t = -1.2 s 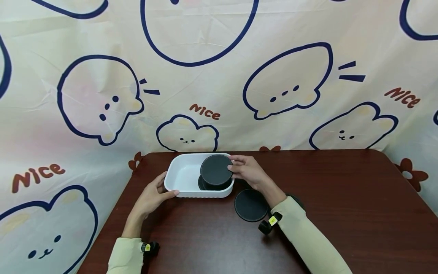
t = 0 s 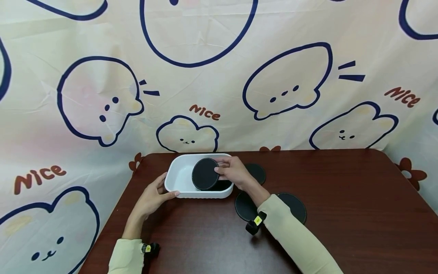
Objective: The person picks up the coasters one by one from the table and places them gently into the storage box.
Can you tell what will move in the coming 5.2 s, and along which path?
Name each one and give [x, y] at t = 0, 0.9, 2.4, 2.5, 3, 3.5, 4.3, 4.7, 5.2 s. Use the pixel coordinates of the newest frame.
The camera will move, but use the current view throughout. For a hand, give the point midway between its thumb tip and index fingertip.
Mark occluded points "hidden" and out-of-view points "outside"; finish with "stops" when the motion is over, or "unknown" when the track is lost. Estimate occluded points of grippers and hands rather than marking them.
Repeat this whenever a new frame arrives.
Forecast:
right hand: [209, 165] [228, 161] [285, 176] [287, 177] [294, 184] [287, 195] [285, 202] [289, 204] [289, 202]

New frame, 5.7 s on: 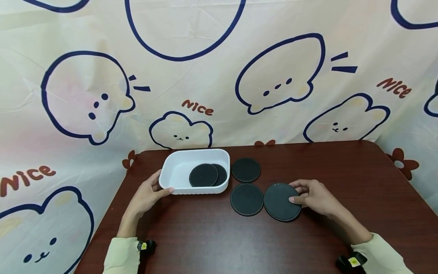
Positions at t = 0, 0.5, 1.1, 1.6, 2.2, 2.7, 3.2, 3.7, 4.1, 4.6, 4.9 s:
round black coaster: [283, 202] [281, 200] [276, 192] [266, 180] [256, 172] [245, 168] [235, 165] [226, 165] [222, 165] [215, 165] [212, 165]
right hand: [283, 193] [283, 190] [281, 183] [272, 172] [262, 165] [252, 162] [241, 159] [233, 159] [229, 159] [222, 158] [219, 158]

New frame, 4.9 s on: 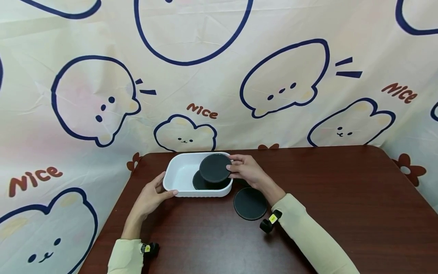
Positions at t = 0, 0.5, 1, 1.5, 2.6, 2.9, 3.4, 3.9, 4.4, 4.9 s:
round black coaster: [216, 168] [210, 168] [207, 171] [211, 178] stops
right hand: [223, 161] [216, 162] [212, 163] [220, 157] [249, 157] [251, 160] [247, 168] stops

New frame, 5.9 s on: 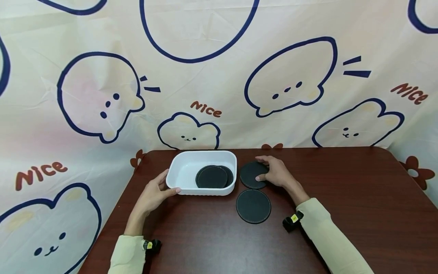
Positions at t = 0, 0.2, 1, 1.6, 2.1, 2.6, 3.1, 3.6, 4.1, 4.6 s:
round black coaster: [255, 175] [255, 175] [256, 174] [257, 174] [253, 170] [246, 169] [236, 166] [227, 165] [219, 168] [215, 169]
right hand: [251, 167] [253, 167] [255, 166] [257, 163] [254, 159] [248, 158] [241, 154] [234, 155] [226, 158] [222, 159]

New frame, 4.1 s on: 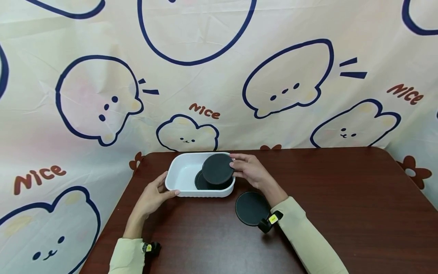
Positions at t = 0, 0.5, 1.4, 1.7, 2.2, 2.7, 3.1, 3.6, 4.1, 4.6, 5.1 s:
right hand: [225, 159] [221, 160] [217, 161] [217, 161] [234, 164] [250, 177] [256, 184] [260, 192] [251, 201] [250, 199] [250, 203]

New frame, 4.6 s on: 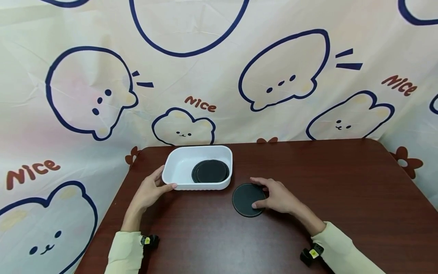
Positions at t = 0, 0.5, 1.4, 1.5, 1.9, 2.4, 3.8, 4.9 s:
round black coaster: [249, 199] [249, 199] [250, 199] [250, 199] [251, 199] [251, 201] [250, 193] [233, 172]
right hand: [247, 192] [246, 195] [250, 190] [250, 190] [251, 188] [252, 189] [252, 182] [239, 163]

